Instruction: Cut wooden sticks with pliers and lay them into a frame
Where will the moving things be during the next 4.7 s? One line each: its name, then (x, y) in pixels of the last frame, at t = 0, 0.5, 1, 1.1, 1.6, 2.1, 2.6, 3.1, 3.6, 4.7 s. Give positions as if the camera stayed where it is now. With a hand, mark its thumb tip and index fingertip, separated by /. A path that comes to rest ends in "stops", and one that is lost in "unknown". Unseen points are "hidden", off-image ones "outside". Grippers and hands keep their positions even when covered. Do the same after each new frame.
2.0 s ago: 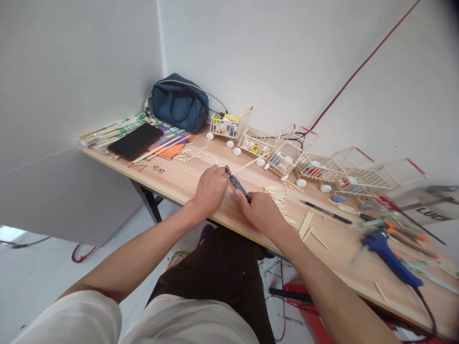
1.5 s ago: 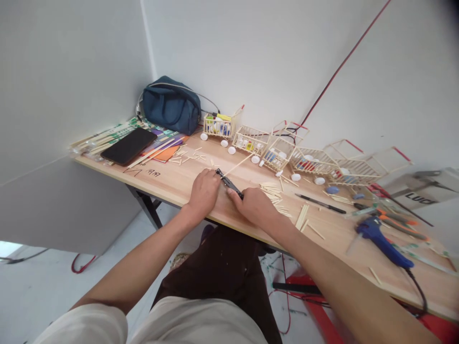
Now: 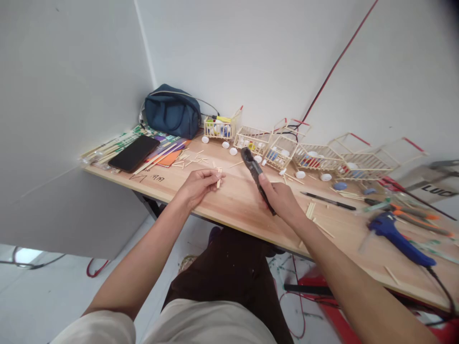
black cutting pliers: (256, 174) (296, 167) (337, 159) (338, 160) (334, 160) (333, 159) (334, 160) (335, 159) (282, 173) (271, 184)
short wooden stick piece: (219, 179) hidden hidden hidden hidden hidden hidden hidden (251, 182) (245, 187)
left hand: (225, 176)/(223, 179) (261, 176)/(256, 179) (276, 179)/(270, 179) (270, 172)/(265, 174) (239, 165)/(239, 162) (226, 165)/(229, 166) (243, 175)/(236, 174) (238, 178)/(235, 176) (257, 181)/(246, 173) (248, 185)/(248, 182)

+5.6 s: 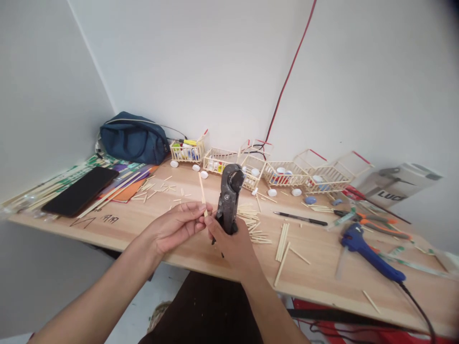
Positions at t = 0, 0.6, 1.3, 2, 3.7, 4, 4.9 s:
black cutting pliers: (228, 203) (236, 200) (236, 197) (236, 198) (223, 200) (226, 208) (206, 212)
thin wooden stick: (203, 193) (209, 181) (206, 181) (206, 182) (205, 180) (201, 181) (209, 192)
short wooden stick piece: (207, 212) (215, 199) (212, 197) (213, 199) (204, 197) (195, 197) hidden
left hand: (210, 211)/(211, 210) (216, 194)/(218, 199) (217, 196)/(220, 202) (217, 198)/(216, 209) (208, 201)/(203, 212) (199, 203)/(192, 213) (184, 211)/(188, 216)
right hand: (207, 217)/(212, 230) (216, 202)/(213, 212) (218, 203)/(214, 213) (219, 202)/(216, 212) (215, 209)/(206, 216) (227, 214)/(217, 232) (205, 222)/(221, 245)

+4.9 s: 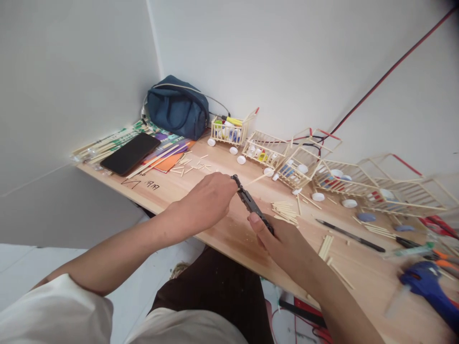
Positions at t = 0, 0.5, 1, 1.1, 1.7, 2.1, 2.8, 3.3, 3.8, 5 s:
black cutting pliers: (250, 203) (244, 198) (240, 193) (239, 193) (229, 197) (253, 185) (299, 171) (286, 176) (276, 176) (290, 176)
thin wooden stick: (255, 181) (251, 178) (249, 173) (247, 173) (236, 172) (240, 172) (246, 171) (265, 178) (265, 182) (266, 191)
short wooden stick piece: hidden hidden hidden hidden hidden (216, 177) (244, 175) (264, 173) hidden hidden
left hand: (225, 195)/(228, 201) (221, 196)/(227, 203) (220, 192)/(225, 197) (220, 192)/(224, 197) (212, 196)/(215, 201) (217, 179)/(210, 188) (237, 173)/(239, 173) (268, 181)/(266, 180) (273, 182)/(271, 182) (277, 201)/(264, 190)
right hand: (251, 215)/(260, 241) (244, 207)/(250, 235) (239, 202)/(247, 227) (238, 202)/(245, 226) (229, 206)/(240, 221) (255, 193)/(257, 219) (302, 182)/(280, 196) (267, 191)/(268, 195) (264, 193)/(266, 189) (270, 186)/(274, 198)

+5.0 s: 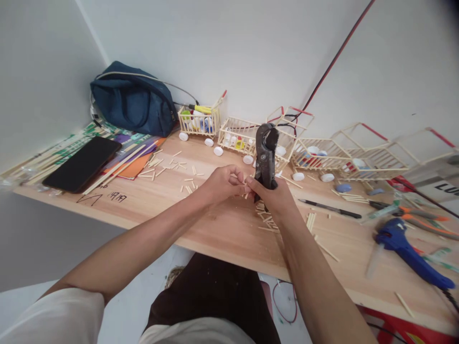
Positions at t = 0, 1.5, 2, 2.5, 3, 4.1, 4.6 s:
black cutting pliers: (265, 162) (271, 161) (270, 169) (234, 183) (212, 180) (194, 183) (190, 185)
thin wooden stick: (243, 183) (250, 184) (227, 159) (212, 167) (207, 167) (184, 180) (180, 182)
short wooden stick piece: hidden hidden (220, 165) (204, 174) hidden hidden hidden
left hand: (255, 192)/(242, 182) (261, 188)/(252, 194) (223, 172)/(222, 181) (202, 177)/(202, 187) (186, 181)/(189, 189) (169, 190)/(177, 196) (164, 193)/(173, 195)
right hand: (246, 178)/(253, 188) (251, 175)/(258, 187) (271, 180)/(263, 195) (236, 194)/(239, 210) (214, 193)/(221, 211) (196, 193)/(214, 217) (191, 194)/(209, 213)

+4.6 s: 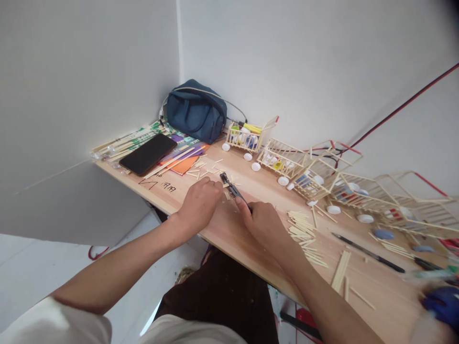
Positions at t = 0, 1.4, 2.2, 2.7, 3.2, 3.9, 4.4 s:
black cutting pliers: (234, 190) (339, 170) outside outside outside outside outside
thin wooden stick: (225, 185) (259, 196) hidden hidden hidden hidden hidden
long wooden stick: hidden (188, 160) (188, 160) (188, 160) (188, 160) (188, 160) (235, 165)
left hand: (211, 192)/(216, 196) (263, 201)/(254, 202) (295, 206)/(292, 210) (302, 209)/(299, 214) (315, 238)/(323, 221) (177, 163)/(176, 166) (234, 169)/(228, 168)
right hand: (237, 198)/(245, 220) (364, 171)/(301, 184) outside outside/(453, 198) outside outside outside/(449, 199)

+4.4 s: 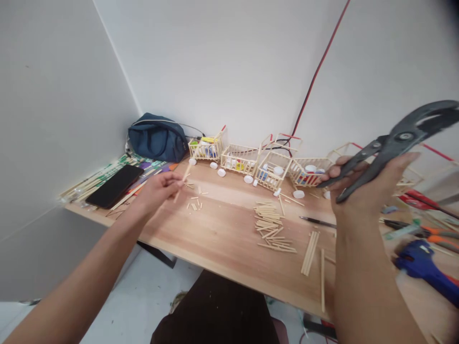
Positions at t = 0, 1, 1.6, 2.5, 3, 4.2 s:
black cutting pliers: (387, 150) (332, 146) (328, 148) (298, 156) (291, 158) (289, 157)
long wooden stick: (184, 179) (287, 176) (289, 174) (275, 176) (272, 174) (274, 167)
short wooden stick piece: hidden hidden (259, 191) (268, 188) stops
left hand: (185, 183)/(183, 182) (259, 199)/(263, 202) (264, 199)/(261, 203) (270, 197)/(271, 198) (271, 195)/(269, 197) (273, 196)/(273, 191)
right hand: (432, 149)/(348, 164) (297, 159)/(295, 165) (294, 160)/(293, 168) (275, 169)/(278, 180) (271, 168)/(270, 176) (269, 173)/(276, 183)

